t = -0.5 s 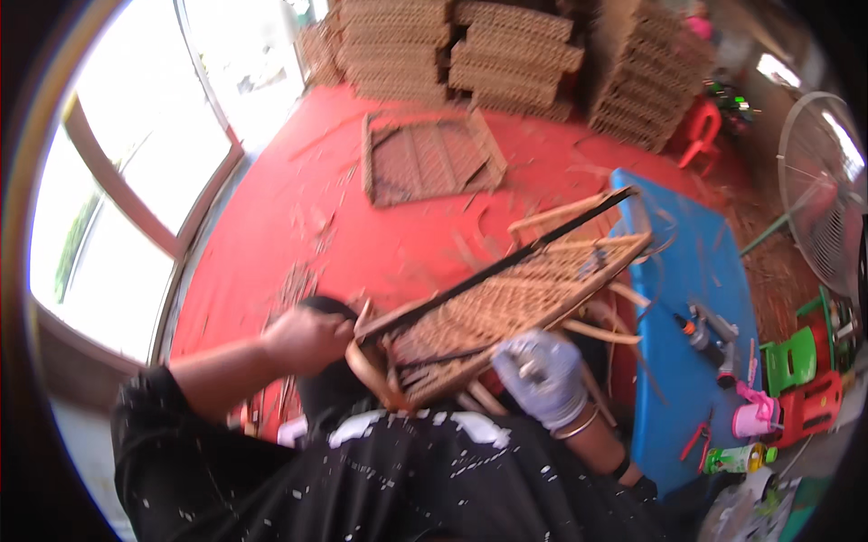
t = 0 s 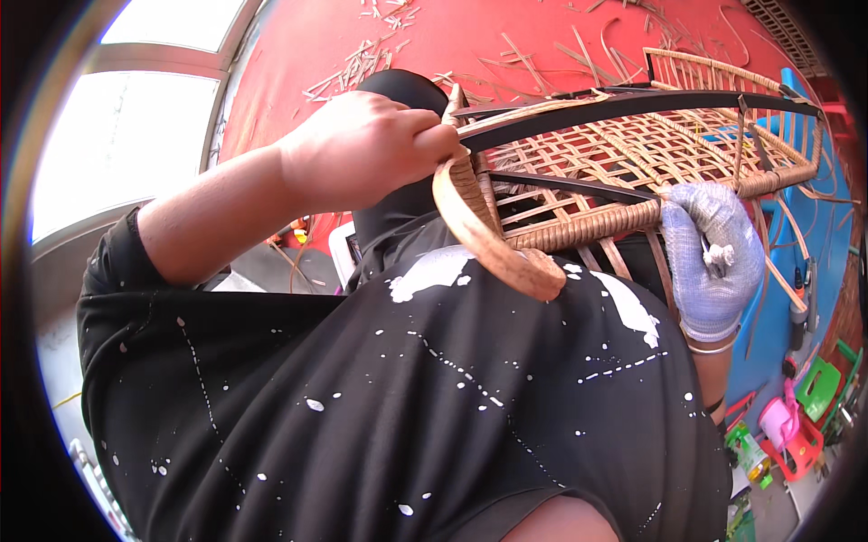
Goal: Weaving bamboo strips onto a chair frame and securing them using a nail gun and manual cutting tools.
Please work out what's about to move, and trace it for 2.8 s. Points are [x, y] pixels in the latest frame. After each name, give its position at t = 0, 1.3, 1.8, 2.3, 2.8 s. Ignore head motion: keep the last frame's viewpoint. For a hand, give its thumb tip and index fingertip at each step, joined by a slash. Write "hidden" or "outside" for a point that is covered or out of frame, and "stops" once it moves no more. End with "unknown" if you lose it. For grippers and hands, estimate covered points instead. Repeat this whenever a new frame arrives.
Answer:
woven bamboo chair frame: [624, 163] [629, 162] [558, 150] [525, 147] [513, 130]
long curved bamboo strip: [481, 244] [519, 200] [588, 134] [588, 235] [537, 132]
metal cutting tool with white-wrapped handle: [717, 256] [706, 256] [670, 60] [602, 155] [605, 8]
left hand: [425, 166]/[436, 149] [423, 146]/[429, 127] [476, 186]/[479, 183] [504, 223]/[499, 214] [503, 225]/[502, 218]
right hand: [667, 208]/[677, 199] [659, 210]/[668, 204] [569, 110]/[570, 35] [587, 173]/[578, 131] [564, 157]/[556, 131]

